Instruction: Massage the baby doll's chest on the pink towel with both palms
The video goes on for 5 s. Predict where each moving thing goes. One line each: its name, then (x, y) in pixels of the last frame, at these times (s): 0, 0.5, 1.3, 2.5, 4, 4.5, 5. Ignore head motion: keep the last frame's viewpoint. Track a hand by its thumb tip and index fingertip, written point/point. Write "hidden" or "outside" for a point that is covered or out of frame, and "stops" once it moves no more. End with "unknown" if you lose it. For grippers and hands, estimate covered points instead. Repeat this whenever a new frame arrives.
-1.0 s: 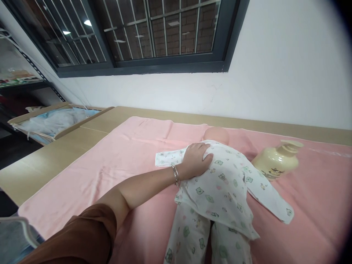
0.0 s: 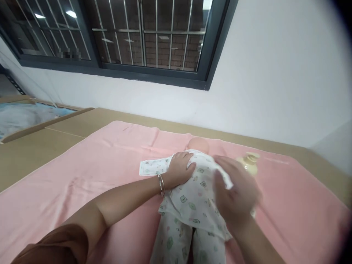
baby doll in white patterned pajamas: (195, 199) (193, 198) (191, 195) (192, 195) (191, 192) stops
left hand: (194, 163)/(196, 156) (191, 160)/(194, 155) (188, 160)/(193, 153) (187, 161)/(191, 153) stops
right hand: (210, 172)/(207, 159) (197, 167)/(197, 155) (196, 167)/(194, 155) (196, 167)/(194, 156) (196, 169)/(198, 153) (193, 171)/(191, 159) (190, 173)/(190, 158)

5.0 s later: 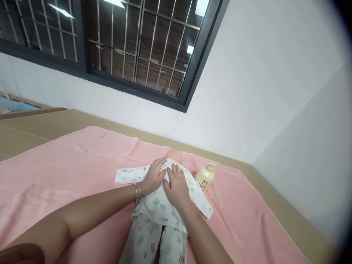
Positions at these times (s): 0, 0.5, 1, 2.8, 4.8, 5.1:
left hand: (165, 169)/(167, 160) (192, 172)/(189, 173) (194, 153)/(203, 160) unknown
right hand: (166, 179)/(167, 167) (202, 172)/(208, 157) (205, 168)/(206, 164) unknown

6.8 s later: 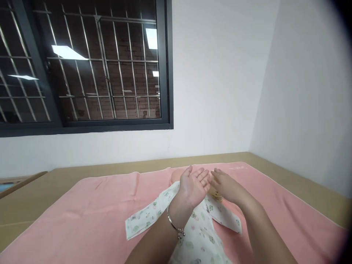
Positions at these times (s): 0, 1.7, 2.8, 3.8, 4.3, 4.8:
left hand: (193, 167)/(204, 169) (208, 239)/(214, 218) (183, 191)/(183, 185) (176, 190)/(180, 186) (178, 191)/(180, 186) (179, 194)/(178, 189)
right hand: (213, 182)/(209, 177) outside/(168, 206) (186, 200)/(180, 190) (183, 209)/(175, 197) (184, 211)/(180, 195) (189, 195)/(191, 187)

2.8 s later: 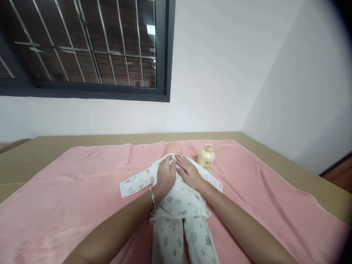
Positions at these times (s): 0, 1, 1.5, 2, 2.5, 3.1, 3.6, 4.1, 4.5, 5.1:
left hand: (173, 160)/(174, 156) (167, 159)/(171, 156) (169, 160)/(171, 157) (169, 163)/(169, 159) (172, 164)/(174, 161) stops
right hand: (176, 168)/(171, 160) (173, 175)/(166, 166) (173, 176)/(171, 164) (179, 164)/(182, 158) (180, 165)/(179, 161) (180, 165)/(176, 157) (181, 162)/(179, 158) (180, 163)/(177, 161) (180, 163)/(180, 159) (180, 163)/(180, 158)

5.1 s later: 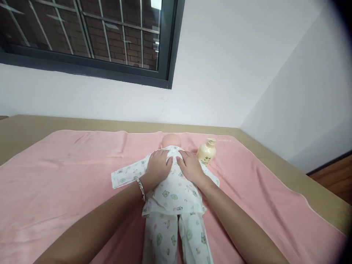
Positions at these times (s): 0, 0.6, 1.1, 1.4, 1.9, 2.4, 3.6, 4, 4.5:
left hand: (171, 157)/(171, 154) (170, 157)/(169, 154) (167, 157)/(170, 157) (167, 157)/(167, 156) (167, 158)/(167, 160) (169, 157)/(171, 156) (168, 158)/(168, 156) (169, 157)/(172, 153) (169, 158)/(172, 156)

